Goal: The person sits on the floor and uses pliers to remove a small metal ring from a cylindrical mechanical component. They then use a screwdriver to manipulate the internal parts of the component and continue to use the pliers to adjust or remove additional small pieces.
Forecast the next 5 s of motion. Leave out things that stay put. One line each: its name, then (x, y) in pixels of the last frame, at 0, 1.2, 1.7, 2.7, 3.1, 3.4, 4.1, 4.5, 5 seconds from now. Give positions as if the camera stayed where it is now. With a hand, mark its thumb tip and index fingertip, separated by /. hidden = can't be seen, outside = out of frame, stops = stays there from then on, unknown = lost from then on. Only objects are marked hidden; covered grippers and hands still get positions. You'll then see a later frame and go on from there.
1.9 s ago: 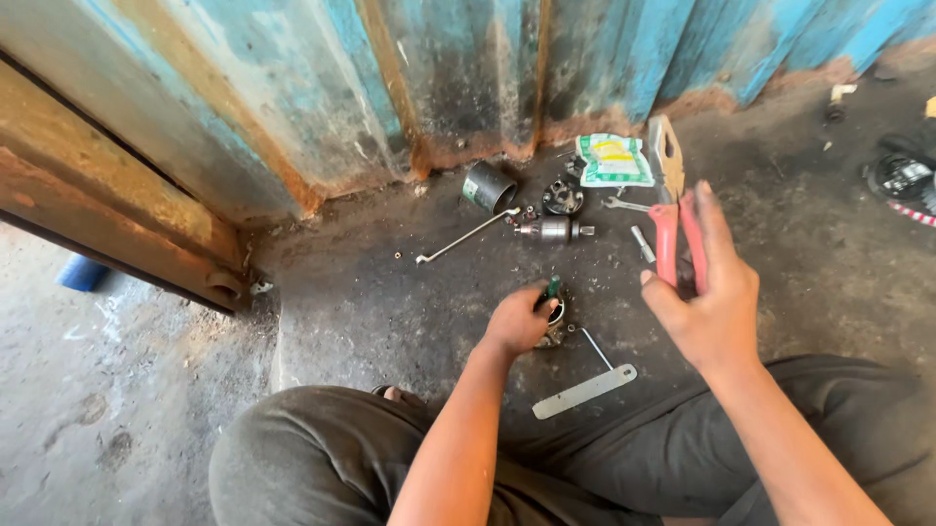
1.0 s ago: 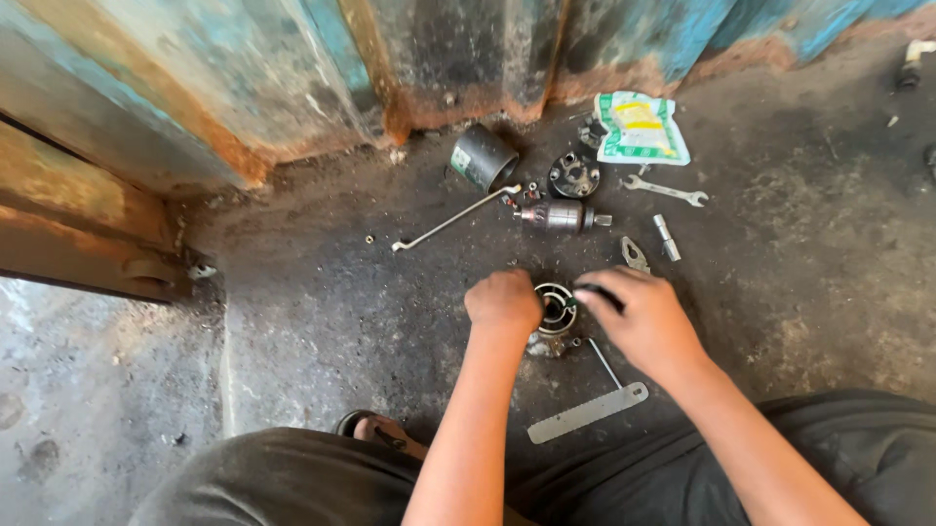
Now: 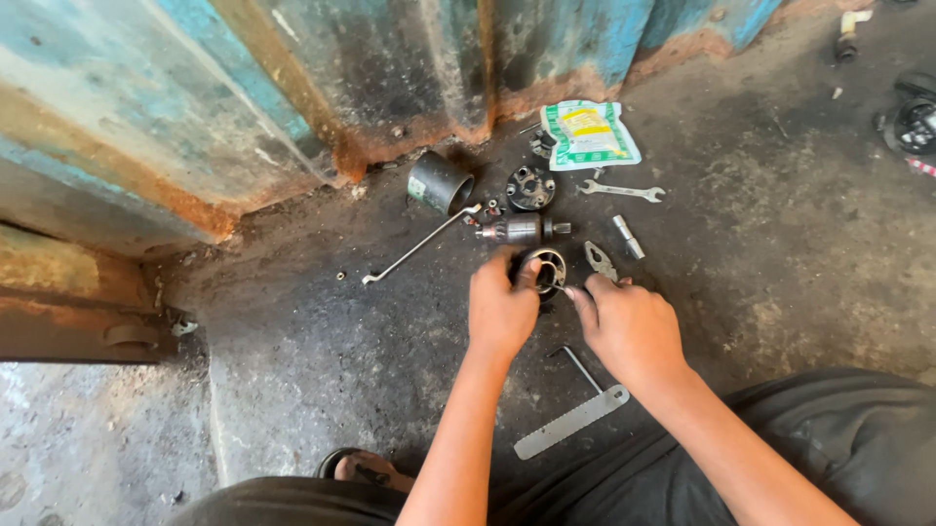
green-handled screwdriver: (570, 291) (611, 284) (611, 284) (603, 297) (602, 299) (601, 299) (566, 315) (595, 293) (579, 304)
round metal motor housing: (543, 273) (558, 250) (564, 254) (562, 270) (561, 274) (562, 279) (548, 308) (541, 312) (541, 312)
left hand: (535, 262)/(527, 252) (543, 232)/(543, 221) (555, 238)/(551, 223) (560, 249)/(552, 242) (555, 253)/(549, 249) (555, 254)/(550, 252) (539, 289)/(533, 275) (514, 288)/(510, 257) (488, 250)/(477, 237)
right hand: (571, 291)/(595, 302) (593, 282)/(616, 286) (596, 284)/(625, 290) (584, 293)/(608, 291) (584, 297)/(606, 295) (583, 303)/(607, 306) (561, 324)/(578, 319) (586, 305)/(602, 293) (568, 311)/(572, 304)

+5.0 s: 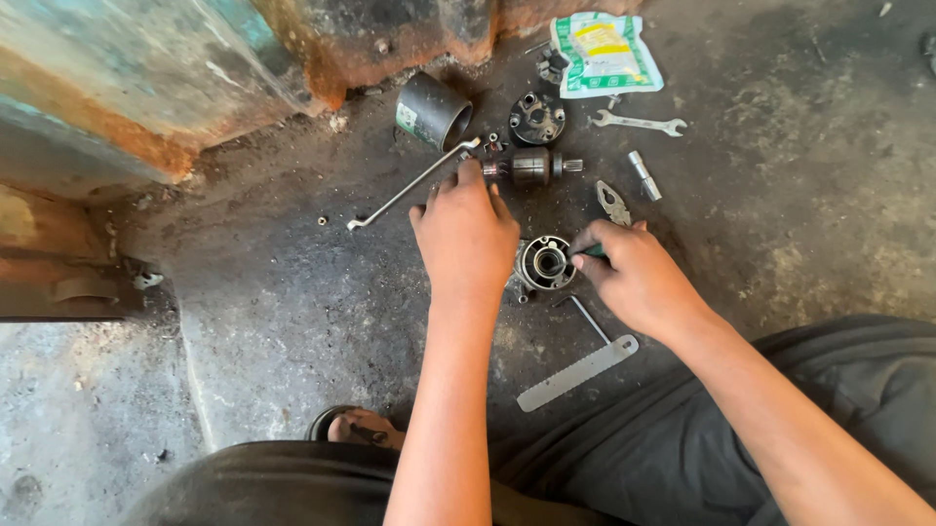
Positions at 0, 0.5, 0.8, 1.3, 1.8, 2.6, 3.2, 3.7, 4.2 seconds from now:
pliers with red handles: (624, 222) (624, 222) (624, 222) (624, 222) (624, 222) (649, 247) (699, 260) (631, 330) (638, 305)
green-handled screwdriver: (589, 253) (581, 257) (573, 255) hidden hidden (557, 261) (565, 256) (561, 266) hidden
round metal motor housing: (546, 264) (546, 264) (546, 264) (555, 255) (570, 239) (565, 277) (564, 276) (561, 279) hidden
left hand: (489, 193)/(476, 178) (494, 193)/(479, 176) (512, 207)/(499, 197) (537, 270)/(546, 253) (577, 259)/(576, 212) (579, 272)/(557, 251) (581, 271)/(562, 251) (573, 275)/(565, 256) (574, 267)/(573, 252)
right hand: (577, 260)/(581, 253) (572, 265)/(579, 259) (571, 266)/(585, 251) (576, 273)/(585, 257) (557, 247)/(593, 194) (628, 280)/(660, 268) (655, 323)/(728, 206) (629, 349)/(634, 266) (631, 349)/(661, 250)

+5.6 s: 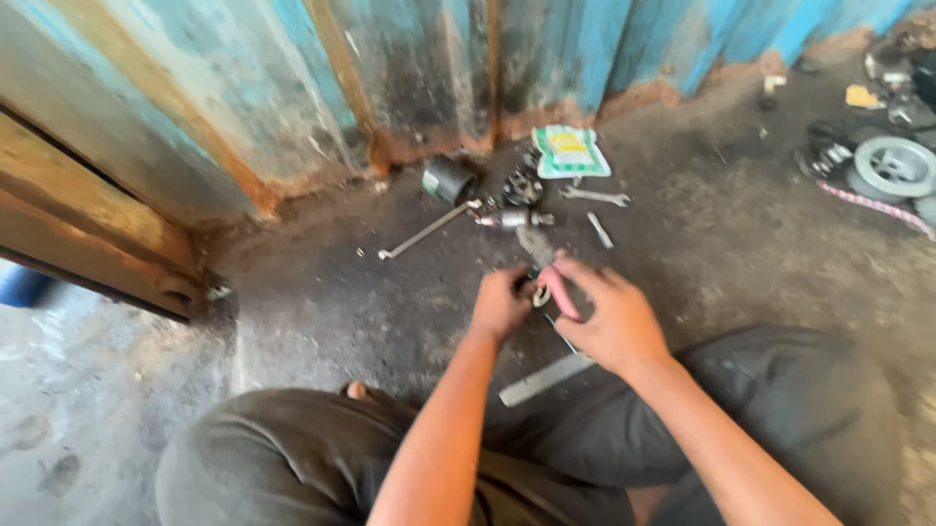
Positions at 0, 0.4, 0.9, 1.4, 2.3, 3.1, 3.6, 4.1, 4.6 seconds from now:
pliers with red handles: (554, 270) (566, 235) (623, 186) (619, 194) (555, 252) (596, 245) (552, 263) (595, 221) (551, 264)
right hand: (565, 312)/(563, 244) (574, 294)/(586, 224) (602, 254)/(640, 175) (612, 257)/(636, 185) (568, 305)/(571, 241) (569, 303)/(581, 246) (560, 311)/(571, 239) (574, 294)/(594, 226) (564, 319)/(564, 250)

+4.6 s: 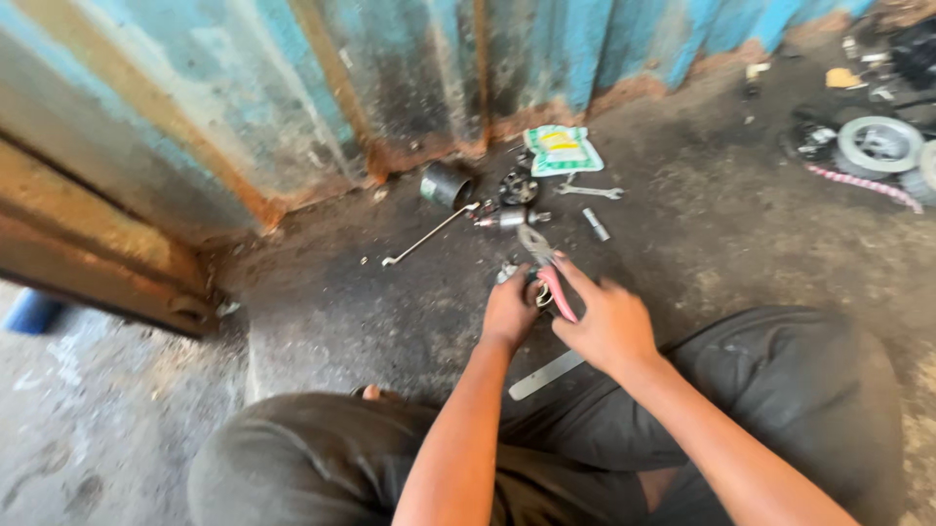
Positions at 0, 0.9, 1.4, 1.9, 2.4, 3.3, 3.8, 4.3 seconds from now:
pliers with red handles: (550, 269) (592, 268) (546, 259) (612, 239) (591, 235) stops
green-handled screwdriver: (531, 278) (527, 277) (535, 273) (544, 269) (550, 270) (557, 299) hidden hidden
round metal motor housing: (537, 292) (533, 289) (522, 294) (535, 280) (535, 283) (540, 289) (546, 276) (552, 235)
left hand: (540, 286)/(532, 267) (532, 289)/(522, 271) (538, 292)/(536, 276) (517, 279)/(520, 258) (524, 267)/(509, 258) (539, 293)/(528, 287) (548, 280)/(533, 260) (560, 231)/(551, 224)
right hand: (566, 321)/(561, 254) (560, 314)/(566, 246) (559, 298)/(559, 231) (615, 280)/(641, 218) (551, 281)/(546, 260) (560, 304)/(575, 305) (564, 299)/(570, 304) (570, 248)/(585, 266)

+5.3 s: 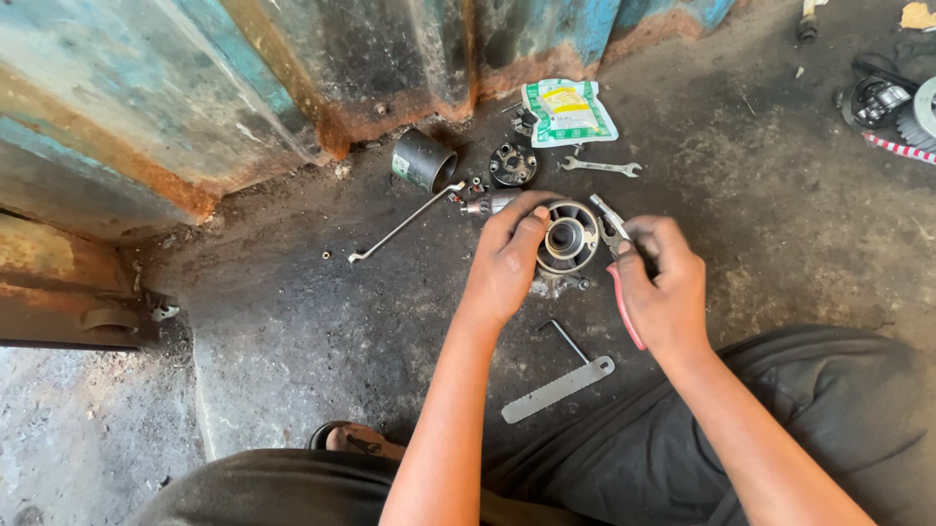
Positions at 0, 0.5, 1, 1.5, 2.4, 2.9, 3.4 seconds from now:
green-handled screwdriver: (632, 248) (634, 251) (636, 257) (639, 268) (583, 252) (588, 253) (587, 262)
round metal motor housing: (565, 240) (563, 242) (571, 255) (576, 263) (554, 246) (553, 247) (550, 255)
left hand: (540, 213)/(562, 206) (530, 212)/(565, 203) (537, 223)/(580, 211) (550, 232)/(590, 224) (539, 219)/(547, 208) (544, 222)/(547, 213) (547, 232)/(547, 226)
right hand: (625, 242)/(629, 233) (623, 249)/(625, 237) (623, 256)/(620, 238) (612, 255)/(614, 238) (598, 270)/(596, 259) (602, 273)/(597, 264) (592, 285)/(591, 275)

